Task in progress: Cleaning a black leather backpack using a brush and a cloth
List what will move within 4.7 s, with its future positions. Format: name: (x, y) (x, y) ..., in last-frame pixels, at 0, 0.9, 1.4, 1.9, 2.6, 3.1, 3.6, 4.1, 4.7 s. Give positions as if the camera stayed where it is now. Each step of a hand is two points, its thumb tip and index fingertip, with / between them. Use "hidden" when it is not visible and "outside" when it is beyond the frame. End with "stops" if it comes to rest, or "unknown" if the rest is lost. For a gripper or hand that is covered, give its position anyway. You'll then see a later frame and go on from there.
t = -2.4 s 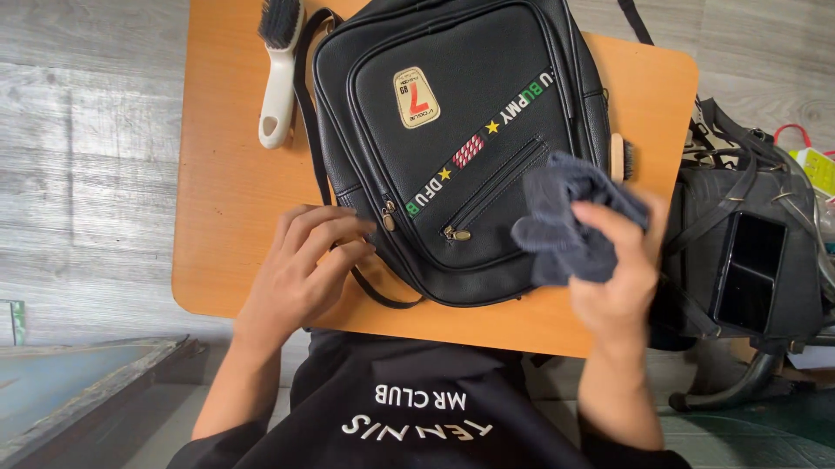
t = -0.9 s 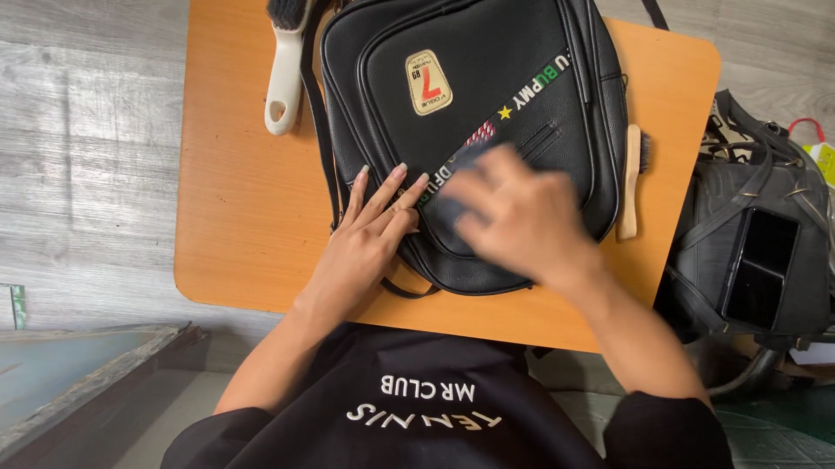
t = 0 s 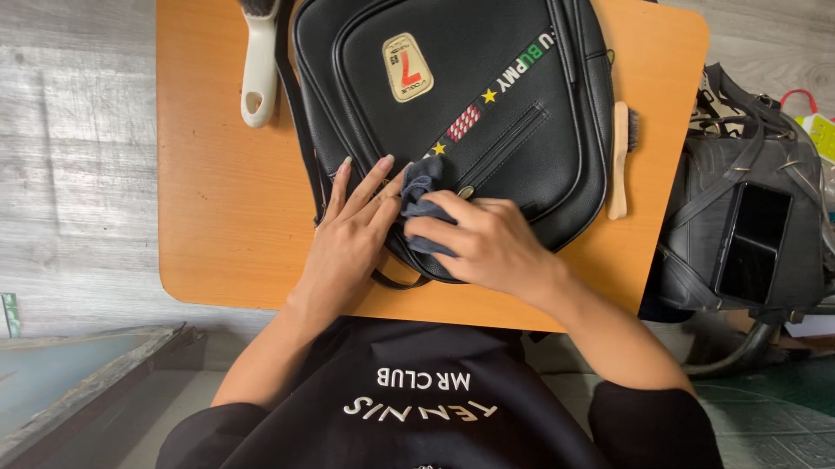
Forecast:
dark blue-grey cloth: (425, 206) (487, 210) (461, 218) (444, 203) (473, 123) (483, 103) (518, 145) (518, 89) (521, 64)
left hand: (403, 211)/(399, 210) (406, 212)/(399, 214) (389, 214)/(396, 217) (374, 221)/(393, 222) (403, 217)/(397, 215) (403, 217)/(395, 217) (402, 213)/(397, 215) (385, 215)/(398, 206) (383, 220)/(398, 211)
right hand: (439, 243)/(416, 237) (537, 207)/(503, 210) (507, 192)/(472, 198) (486, 176)/(454, 178) (512, 144)/(485, 130) (513, 139)/(495, 106) (537, 163)/(535, 143) (526, 117)/(530, 96) (520, 88)/(541, 63)

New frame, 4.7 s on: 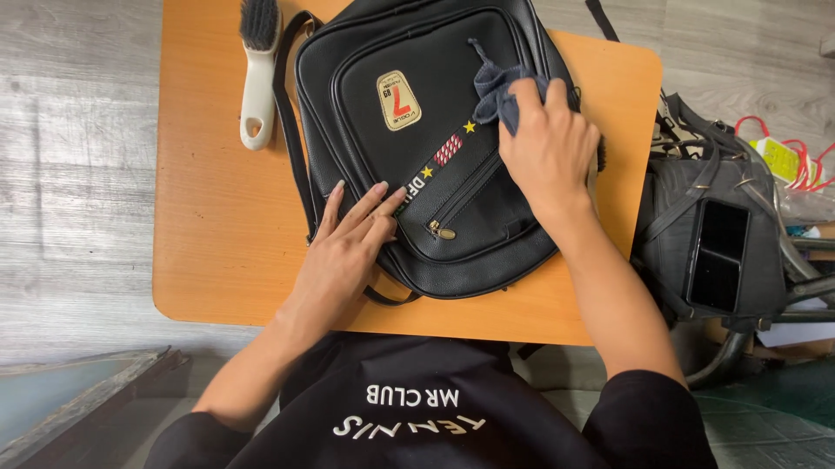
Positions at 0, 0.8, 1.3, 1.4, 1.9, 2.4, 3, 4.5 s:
dark blue-grey cloth: (502, 94) (385, 187) (402, 171) (486, 68) (484, 27) (473, 23) (481, 78) (480, 53)
left hand: (378, 234)/(392, 226) (358, 67)/(358, 75) (358, 77)/(370, 50) (349, 82)/(367, 51) (357, 66)/(361, 72) (357, 67)/(363, 71) (341, 56)/(343, 71) (344, 61)/(347, 74)
right hand: (503, 115)/(520, 93) (403, 196)/(399, 171) (423, 175)/(432, 151) (479, 112)/(493, 83) (481, 61)/(498, 36) (471, 57)/(497, 19) (452, 92)/(495, 70) (465, 43)/(482, 24)

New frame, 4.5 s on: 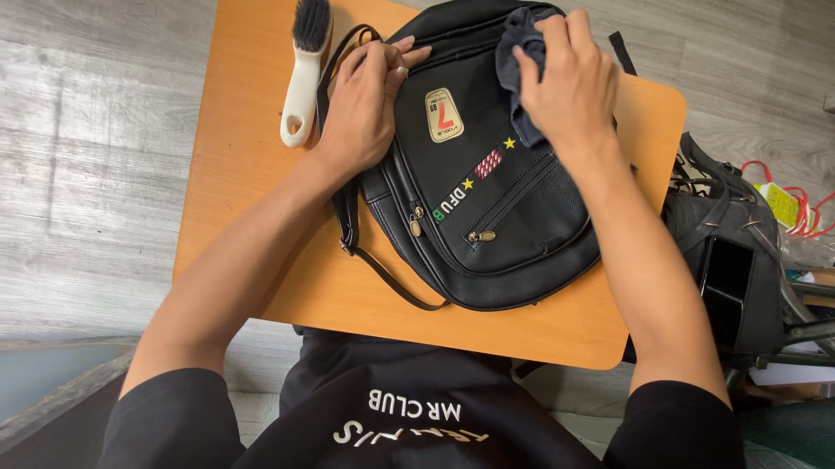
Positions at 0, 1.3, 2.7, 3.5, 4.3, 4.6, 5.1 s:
dark blue-grey cloth: (522, 72) (513, 131) (518, 154) (451, 219) (237, 218) stops
left hand: (397, 65)/(397, 78) (400, 61)/(395, 74) (398, 66)/(400, 78) (434, 148)/(442, 163) (251, 181)/(260, 187) stops
right hand: (508, 61)/(528, 45) (502, 122)/(508, 105) (507, 149)/(506, 125) (449, 236)/(470, 200) (607, 259)/(614, 264) (568, 255)/(569, 289) (568, 267)/(581, 255)

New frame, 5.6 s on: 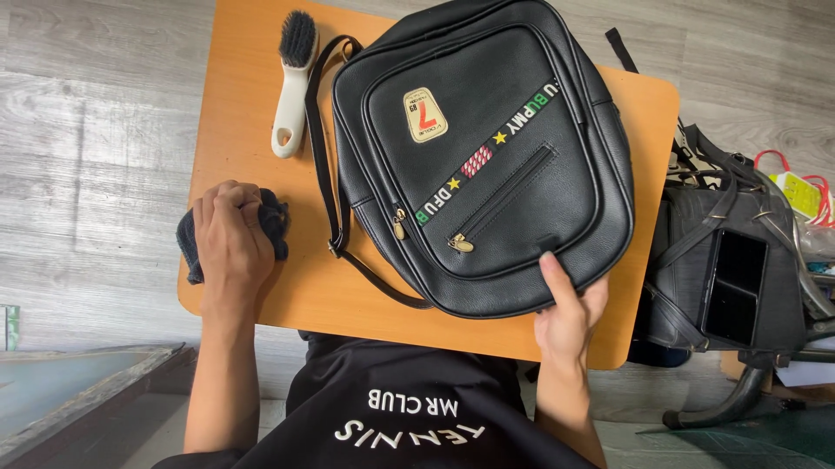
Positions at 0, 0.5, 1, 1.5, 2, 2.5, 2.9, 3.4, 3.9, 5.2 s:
black leather backpack: (483, 154) (612, 139) (641, 137) (459, 157) (451, 158) (451, 158) (451, 158) (451, 158) (451, 158) (459, 152)
dark blue-grey cloth: (232, 231) (232, 232) (235, 233) (235, 231) (214, 218) stops
small wooden brush: (616, 201) (616, 201) (616, 201) (616, 201) (616, 201) (606, 195) (641, 186) (628, 187) (622, 189) (469, 194)
left hand: (246, 201)/(254, 207) (243, 207)/(252, 201) (246, 206)/(254, 200) (250, 201)/(257, 204) (344, 201)/(342, 204) (349, 151)/(341, 151) (330, 120)/(319, 120) (321, 110)/(326, 99) (314, 108)/(324, 107) (358, 145)/(354, 148)
right hand: (549, 254)/(588, 228) (700, 294)/(813, 250) (622, 289)/(651, 337) (452, 298)/(455, 304) (503, 311)/(498, 279) (599, 203)/(619, 187) (629, 200)/(644, 181) (621, 201)/(635, 182) (615, 201)/(629, 183) (489, 203)/(480, 170)

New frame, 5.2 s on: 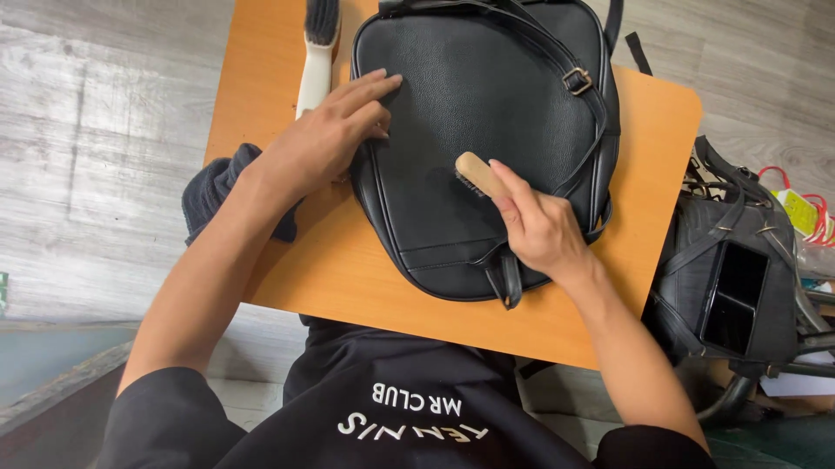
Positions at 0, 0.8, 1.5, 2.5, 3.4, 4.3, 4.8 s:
black leather backpack: (483, 141) (512, 123) (513, 131) (521, 137) (505, 130) stops
small wooden brush: (489, 185) (393, 234) (527, 189) (467, 328) (433, 97) (418, 173) (515, 123)
left hand: (379, 127)/(374, 130) (306, 61)/(320, 62) (339, 102)/(354, 113) (393, 81)/(391, 87) (378, 82)/(378, 87) (372, 90)/(379, 91) (382, 88)/(381, 91)
right hand: (507, 195)/(502, 162) (433, 213)/(430, 208) (529, 196)/(540, 209) (489, 292)/(492, 309) (445, 125)/(443, 71) (443, 182)/(431, 135) (504, 159)/(513, 109)

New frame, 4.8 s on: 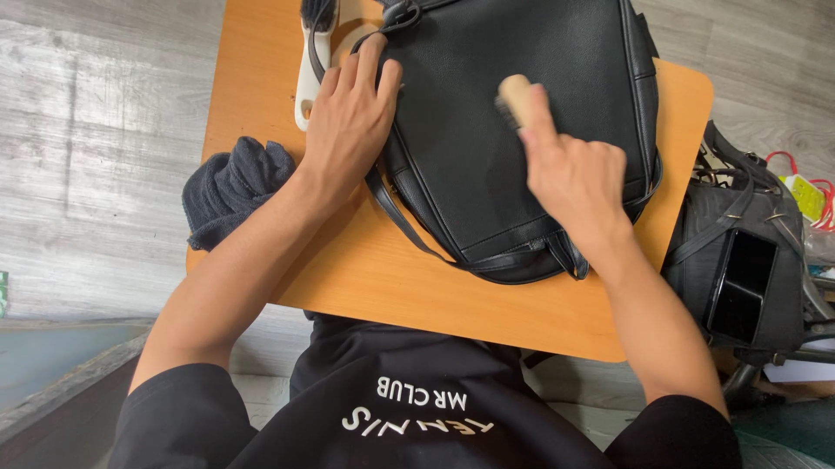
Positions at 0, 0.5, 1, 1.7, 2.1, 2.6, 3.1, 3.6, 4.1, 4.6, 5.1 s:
small wooden brush: (524, 111) (489, 212) (532, 229) (575, 213) (641, 187) (535, 193) (448, 122) (432, 65) (488, 75) (431, 84) (436, 134)
left hand: (384, 74)/(382, 78) (386, 74)/(386, 79) (455, 145)/(445, 147) (458, 145)/(439, 154) (443, 120)/(432, 115) (420, 79)/(397, 88) (394, 79)/(379, 92) (382, 85)/(380, 93) (376, 80)/(376, 94) (390, 84)/(382, 92) (400, 85)/(386, 91)
right hand: (511, 148)/(520, 96) (508, 224)/(506, 180) (552, 254)/(542, 214) (582, 241)/(576, 197) (624, 218)/(636, 178) (548, 218)/(550, 169) (466, 146)/(447, 87) (450, 96)/(431, 37) (482, 119)/(480, 61) (448, 122)/(434, 64) (453, 168)/(440, 119)

